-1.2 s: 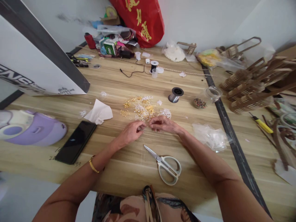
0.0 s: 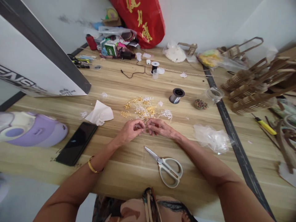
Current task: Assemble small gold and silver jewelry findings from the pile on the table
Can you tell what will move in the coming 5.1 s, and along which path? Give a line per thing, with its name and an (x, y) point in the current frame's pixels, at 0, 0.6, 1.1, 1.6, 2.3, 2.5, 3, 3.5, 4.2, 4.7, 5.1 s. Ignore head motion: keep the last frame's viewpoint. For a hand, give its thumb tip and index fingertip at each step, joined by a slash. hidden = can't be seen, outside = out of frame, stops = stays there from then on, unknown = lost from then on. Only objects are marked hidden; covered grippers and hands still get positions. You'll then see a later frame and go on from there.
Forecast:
thin beaded strand on clear line: (146, 129) (148, 134) (150, 139) (152, 138) stops
left hand: (145, 130)/(145, 129) (144, 135)/(145, 135) (145, 135)/(145, 137) (143, 114)/(146, 114) (139, 110)/(145, 108) (138, 108)/(146, 108) (139, 106)/(144, 109) (139, 104)/(142, 108) (141, 113)/(142, 114) (140, 112)/(141, 112) (140, 112)/(141, 112)
right hand: (147, 127)/(147, 129) (150, 133)/(150, 135) (149, 134)/(148, 136) (150, 134)/(150, 134) stops

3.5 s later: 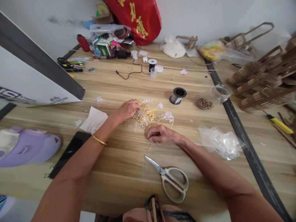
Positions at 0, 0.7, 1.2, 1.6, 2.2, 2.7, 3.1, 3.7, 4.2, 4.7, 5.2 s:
left hand: (136, 109)/(140, 112) (139, 118)/(140, 119) (137, 117)/(139, 117) (138, 117)/(139, 117) (139, 118)/(140, 117) (140, 118)/(142, 119) (140, 120)/(144, 120) (136, 129)/(137, 124) (136, 132)/(137, 125) (133, 126)/(135, 125) (133, 125)/(134, 124)

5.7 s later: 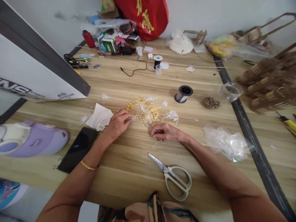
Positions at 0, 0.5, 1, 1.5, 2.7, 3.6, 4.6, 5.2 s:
left hand: (132, 119)/(134, 117) (131, 119)/(132, 118) (134, 119)/(135, 116) (135, 119)/(136, 119) (143, 117)/(143, 119) (137, 115)/(137, 118) (149, 117)/(150, 117) (153, 118)/(154, 119)

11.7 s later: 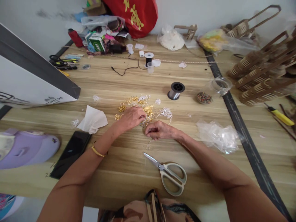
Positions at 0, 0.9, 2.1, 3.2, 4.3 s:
left hand: (144, 117)/(145, 119) (143, 116)/(144, 117) (125, 115)/(126, 117) (153, 120)/(149, 122) unknown

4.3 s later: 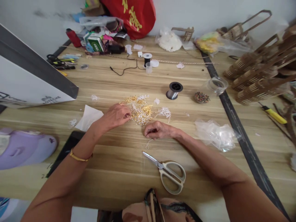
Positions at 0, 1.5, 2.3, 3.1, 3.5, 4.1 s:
thin beaded strand on clear line: (149, 142) (149, 142) (149, 141) (149, 141) (152, 137) (152, 133)
right hand: (147, 137)/(148, 139) (147, 137)/(148, 139) (147, 137)/(148, 138) (148, 136)/(148, 137) (148, 128)/(148, 128) (147, 120)/(149, 118)

